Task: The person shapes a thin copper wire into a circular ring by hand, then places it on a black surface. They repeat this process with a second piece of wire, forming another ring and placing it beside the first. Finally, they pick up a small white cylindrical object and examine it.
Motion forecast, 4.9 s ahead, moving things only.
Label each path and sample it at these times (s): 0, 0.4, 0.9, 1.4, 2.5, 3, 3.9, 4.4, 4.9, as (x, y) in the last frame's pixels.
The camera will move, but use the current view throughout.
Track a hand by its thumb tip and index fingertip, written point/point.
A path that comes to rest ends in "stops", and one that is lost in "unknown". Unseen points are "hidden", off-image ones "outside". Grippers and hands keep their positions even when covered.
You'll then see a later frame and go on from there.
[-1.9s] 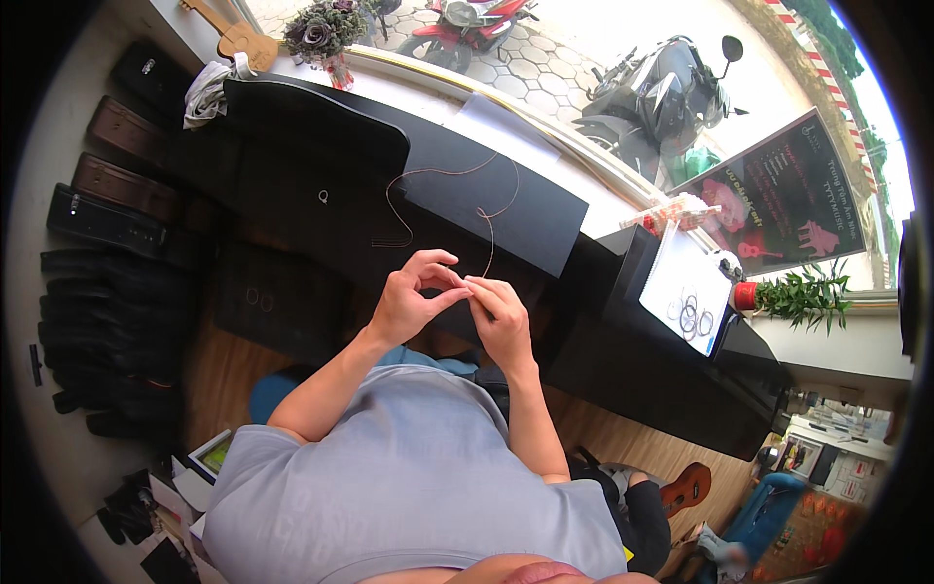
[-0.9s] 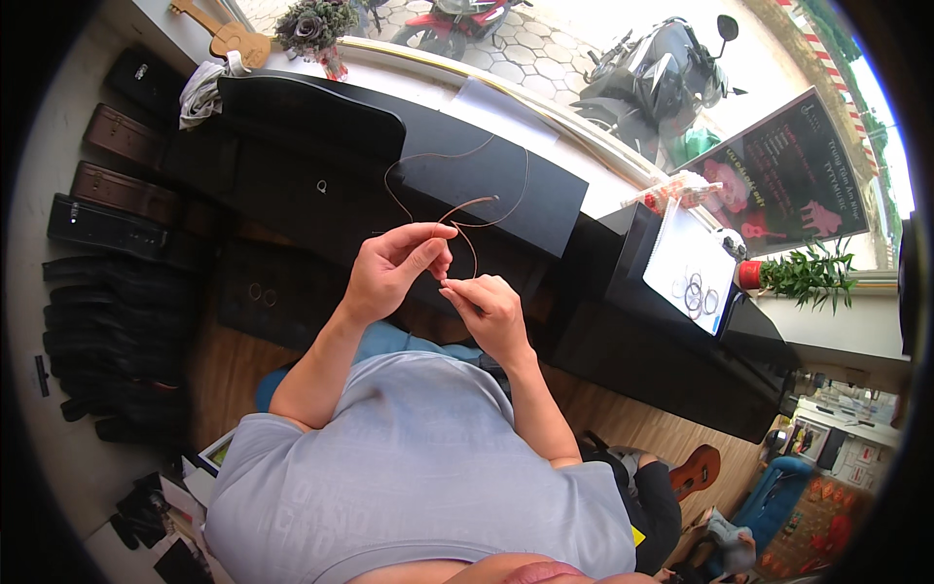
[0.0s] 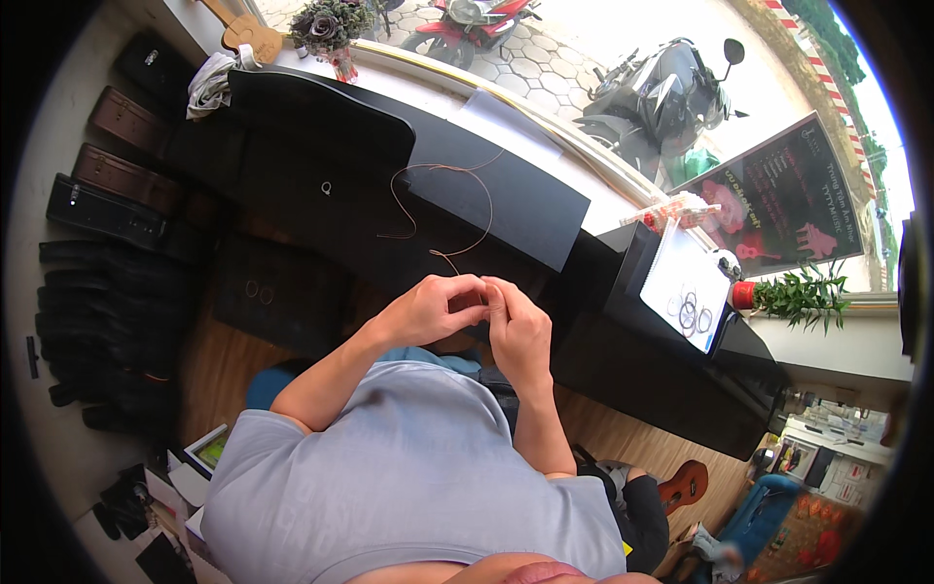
thick copper wire: (476, 244) (517, 257) (495, 269) (493, 281) (630, 309) (558, 248) (422, 258) (440, 262) (390, 234)
thin copper wire: (398, 172) (398, 172) (433, 175) (484, 231) (478, 221) (414, 181) (404, 181) stops
left hand: (488, 312)/(491, 305) (492, 291)/(500, 278) (524, 333)/(533, 329) (497, 301)/(500, 295) (452, 227)/(453, 238) (420, 186)/(425, 197) (402, 153)/(385, 140) (436, 272)/(435, 223) (355, 244)/(372, 254)
right hand: (491, 285)/(488, 281) (566, 309)/(539, 337) (548, 302)/(552, 272) (507, 300)/(513, 294) (700, 329)/(690, 308) (586, 255)/(557, 249) (481, 259)/(471, 260) (438, 271)/(447, 268) (409, 285)/(392, 300)

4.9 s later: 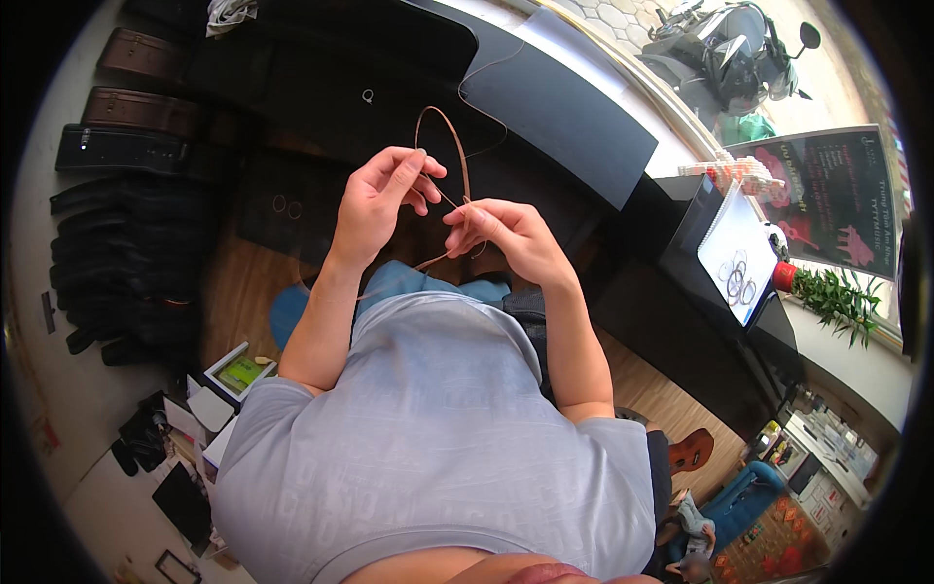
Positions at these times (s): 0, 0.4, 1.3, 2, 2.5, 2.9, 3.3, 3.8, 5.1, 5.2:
thick copper wire: (455, 146) (327, 127) (392, 157) (335, 202) (366, 192) (380, 182) (384, 195) (390, 203) (380, 194) (386, 206)
left hand: (412, 155)/(432, 168) (330, 149)/(349, 156) (334, 173)/(350, 185) (273, 165)/(289, 165) (304, 201)/(319, 200) (332, 214)/(340, 220) (378, 205)/(375, 202) (366, 212)/(375, 207) (394, 243)/(390, 242) (389, 249)/(392, 243)
right hand: (474, 208)/(450, 223) (431, 188)/(409, 199) (433, 167)/(414, 191) (395, 208)/(389, 240) (466, 169)/(456, 179) (420, 181)/(405, 209) (412, 199)/(400, 231) (443, 206)/(428, 228) (375, 230)/(366, 212) (383, 233)/(378, 220)

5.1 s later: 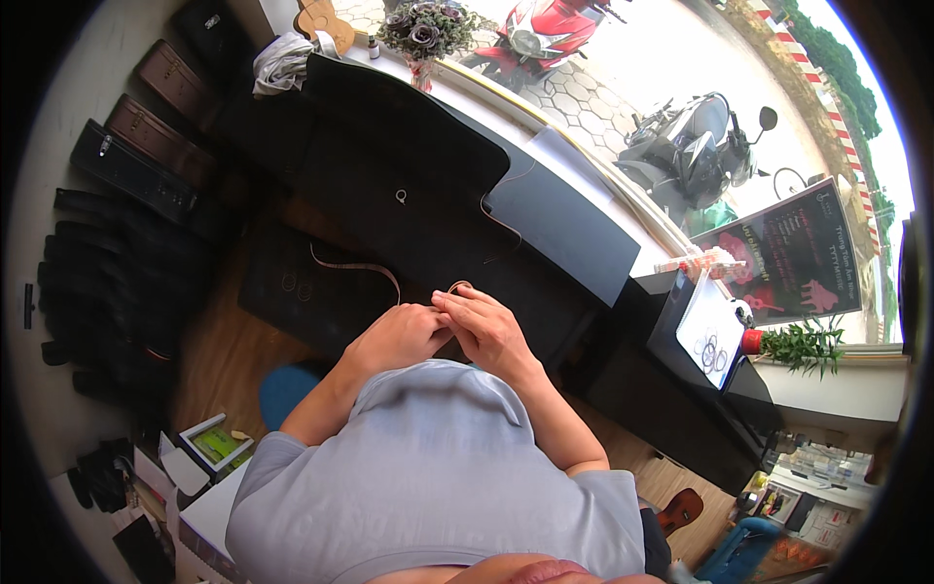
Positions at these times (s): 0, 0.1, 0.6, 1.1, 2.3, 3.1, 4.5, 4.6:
thick copper wire: (445, 289) (450, 300) (461, 329) (480, 292) (470, 288) (476, 295) stops
left hand: (451, 331)/(445, 331) (451, 336)/(449, 332) (447, 299)/(450, 300) (462, 332)/(463, 326) (462, 270)/(463, 284) (464, 279)/(468, 290) (464, 279)/(468, 298) (462, 277)/(467, 298)
right hand: (445, 319)/(439, 303) (449, 322)/(442, 311) (490, 333)/(481, 352) (464, 315)/(465, 313) (516, 284)/(498, 283) (471, 308)/(466, 300) (492, 301)/(485, 296) (492, 302)/(485, 298)

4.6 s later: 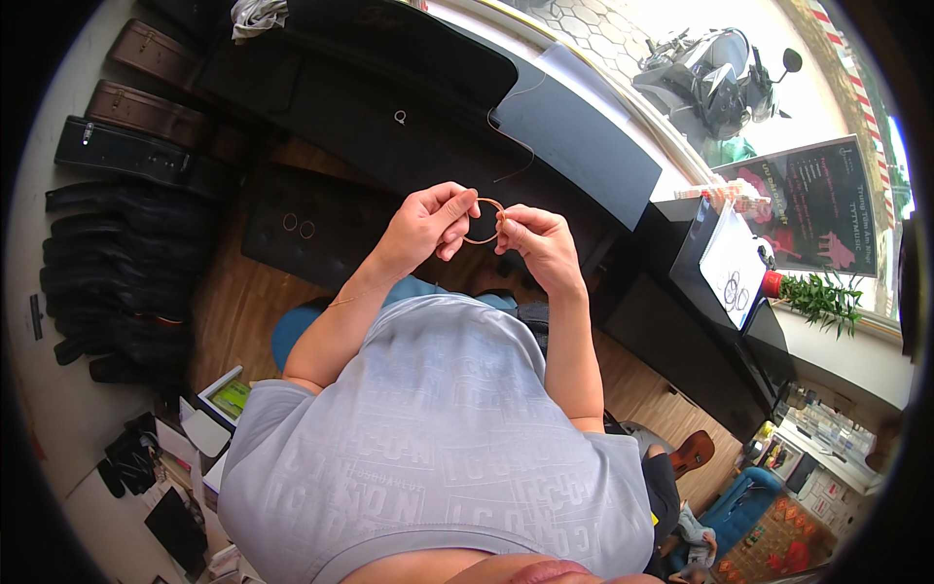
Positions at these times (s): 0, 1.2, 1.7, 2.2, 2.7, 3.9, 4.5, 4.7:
thick copper wire: (482, 220) (471, 201) (488, 200) (427, 167) (425, 172) (469, 193) (470, 217) (473, 228)
left hand: (469, 193)/(475, 216) (457, 180)/(467, 196) (457, 178)/(472, 196) (427, 149)/(442, 160) (422, 153)/(437, 164) (451, 184)/(448, 208) (467, 201)/(457, 223) (471, 207)/(459, 230)
right hand: (504, 221)/(495, 217) (488, 214)/(480, 212) (521, 198)/(498, 200) (401, 289)/(383, 275) (392, 287)/(387, 278) (495, 202)/(475, 214) (491, 208)/(482, 203) (506, 196)/(497, 204)

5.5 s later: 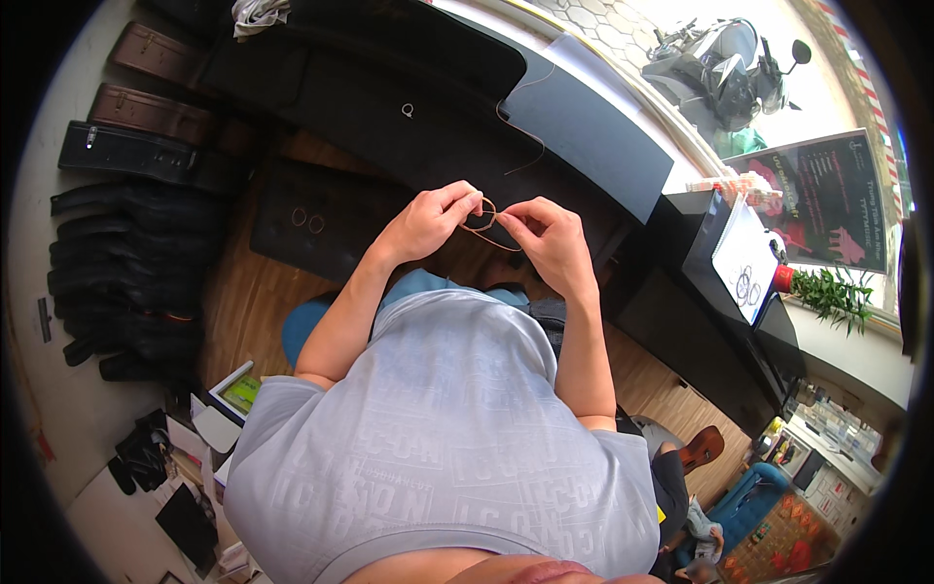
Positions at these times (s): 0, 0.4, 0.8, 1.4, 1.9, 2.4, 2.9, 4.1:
thick copper wire: (479, 216) (489, 218) (488, 218) (497, 203) (503, 194) (490, 202) (490, 202) (498, 216)
left hand: (476, 196)/(475, 212) (483, 199)/(492, 198) (473, 188)/(481, 198) (419, 154)/(436, 158) (477, 194)/(488, 190) (477, 191)/(481, 178) (485, 212)/(493, 193) (477, 200)/(482, 174)
right hand: (505, 220)/(509, 210) (501, 214)/(504, 211) (499, 213)/(502, 212) (515, 203)/(508, 210) (523, 193)/(515, 196) (509, 202)/(499, 206) (510, 204)/(499, 206) (517, 207)/(513, 207)

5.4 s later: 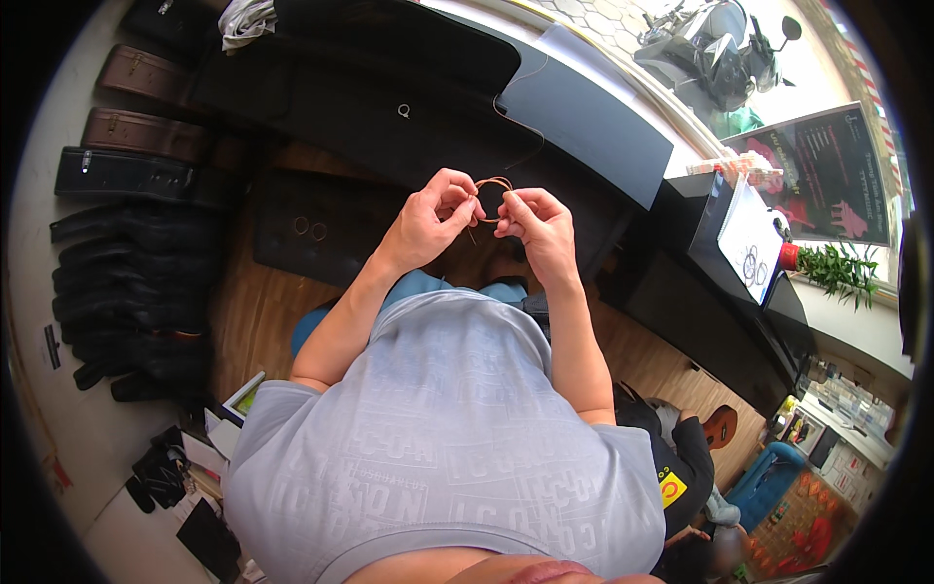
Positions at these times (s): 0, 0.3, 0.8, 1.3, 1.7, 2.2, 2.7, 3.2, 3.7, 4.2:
thick copper wire: (493, 200) (459, 197) (427, 190) (422, 200) (440, 204) (431, 211) (436, 220) (445, 215) (447, 209) (534, 212)
left hand: (475, 204)/(475, 190) (440, 217)/(450, 199) (409, 207)/(414, 195) (410, 211)/(413, 196) (422, 230)/(427, 210) (411, 207)/(426, 205) (411, 215)/(428, 216) (421, 213)/(436, 208) (427, 211)/(439, 210) (472, 239)/(474, 222)
right hand: (513, 196)/(506, 197) (484, 193)/(477, 194) (450, 196)/(446, 197) (444, 201)/(437, 201) (463, 204)/(455, 203) (468, 222)/(457, 205) (438, 248)/(436, 226) (452, 222)/(457, 217) (470, 211)/(464, 205) (551, 216)/(549, 214)

